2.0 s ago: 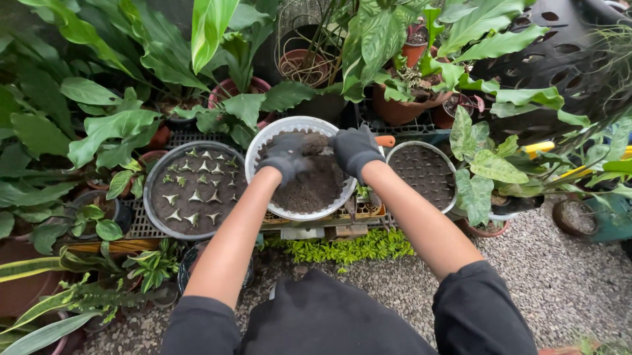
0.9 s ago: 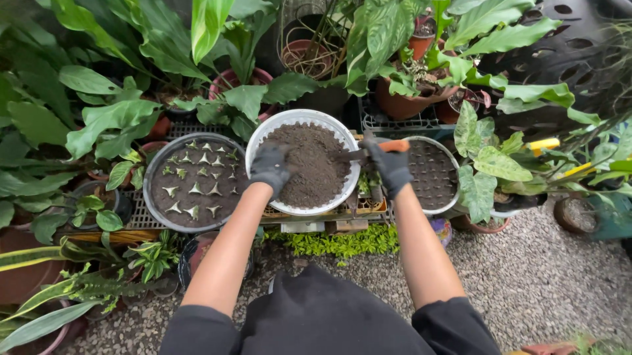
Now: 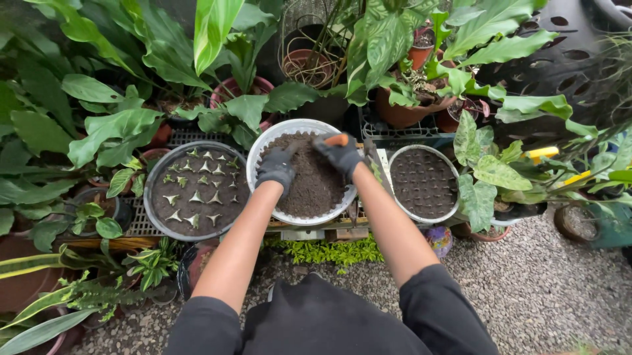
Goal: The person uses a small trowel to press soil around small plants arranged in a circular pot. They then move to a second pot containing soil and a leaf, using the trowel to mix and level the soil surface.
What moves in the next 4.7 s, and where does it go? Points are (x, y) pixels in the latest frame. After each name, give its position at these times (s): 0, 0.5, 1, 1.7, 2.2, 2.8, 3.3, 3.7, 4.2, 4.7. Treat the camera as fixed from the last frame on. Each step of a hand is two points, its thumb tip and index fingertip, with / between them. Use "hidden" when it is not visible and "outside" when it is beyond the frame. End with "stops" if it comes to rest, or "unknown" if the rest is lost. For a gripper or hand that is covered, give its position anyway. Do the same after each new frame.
small trowel with orange handle: (327, 143) (331, 191) (328, 161) (351, 165) (345, 164) (358, 176) (357, 158) (353, 164) (340, 171) (316, 206)
left hand: (290, 168)/(295, 146) (279, 170)/(293, 157) (278, 176)/(286, 155) (293, 198)/(290, 155) (282, 176)/(286, 157) (301, 200)/(290, 166) (287, 174)/(284, 160) (291, 184)/(272, 156) (293, 178)/(280, 157) (273, 167)/(277, 152)
right hand: (320, 142)/(323, 143) (324, 190)/(316, 185) (318, 172)/(313, 167) (341, 162)/(344, 164) (336, 164)/(339, 163) (341, 176)/(338, 181) (346, 157)/(352, 158) (338, 164)/(339, 167) (326, 167)/(325, 166) (311, 212)/(304, 208)

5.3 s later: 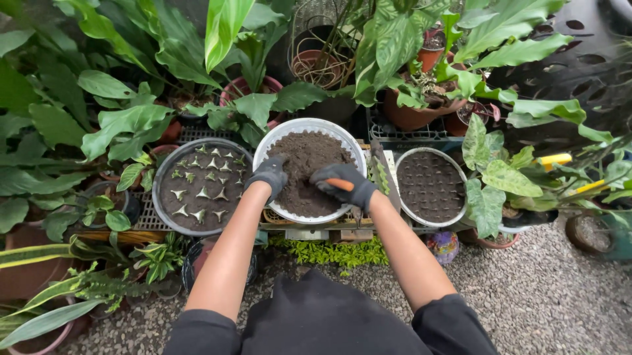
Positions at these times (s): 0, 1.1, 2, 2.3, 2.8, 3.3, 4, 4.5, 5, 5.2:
small trowel with orange handle: (330, 181) (362, 153) (342, 191) (354, 164) (358, 171) (380, 167) (346, 178) stops
left hand: (280, 173)/(285, 156) (290, 159)/(291, 145) (295, 165)/(303, 153) (298, 189)/(299, 173) (305, 157)/(313, 150) (305, 156)/(305, 148) (274, 163)/(279, 155) (288, 153)/(294, 149) (297, 162)/(303, 160) (294, 164)/(297, 160)
right hand: (319, 187)/(314, 181) (347, 152)/(346, 148) (331, 197)/(327, 194) (343, 166)/(338, 161) (346, 173)/(344, 166) (365, 167)/(358, 161) (336, 171)/(339, 161) stops

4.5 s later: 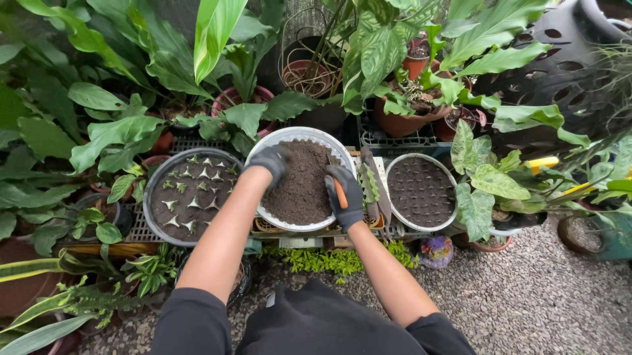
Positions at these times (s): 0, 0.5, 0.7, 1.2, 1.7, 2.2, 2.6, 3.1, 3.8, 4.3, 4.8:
small trowel with orange handle: (337, 184) (336, 185) (336, 184) (335, 184) (336, 183) (338, 182) (337, 183) (333, 137) (274, 114) (255, 124) (270, 110)
left hand: (281, 161)/(287, 156) (290, 168)/(296, 167) (287, 171)/(291, 167) (300, 168)/(304, 164) (313, 166)/(312, 165) (312, 147)/(309, 144) (315, 175)/(319, 171) (291, 169)/(266, 150) (288, 191)/(282, 168) (280, 196)/(268, 175) (285, 199)/(267, 172)
right hand: (327, 178)/(329, 169) (327, 178)/(328, 169) (326, 177)/(328, 167) (325, 178)/(327, 167) (326, 177)/(328, 167) (327, 176)/(329, 166) (327, 176)/(330, 164) (324, 143)/(322, 137) (267, 121)/(267, 119) (250, 134)/(251, 132) (263, 118)/(263, 117)

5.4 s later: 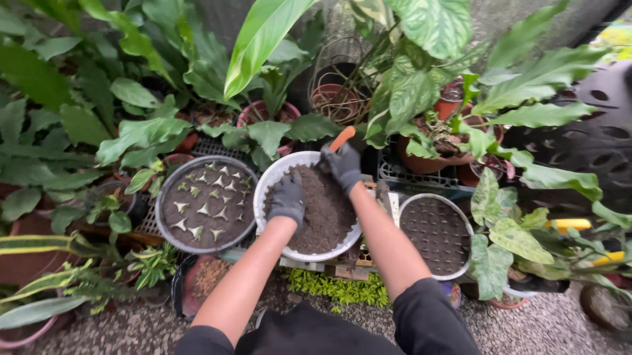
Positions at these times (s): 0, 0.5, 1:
small trowel with orange handle: (335, 147) (347, 161) (354, 172)
left hand: (294, 191)/(293, 173) (307, 187)/(308, 183) (310, 187)/(313, 183)
right hand: (325, 148)/(326, 147) (336, 162)/(342, 162) (345, 172)/(353, 176)

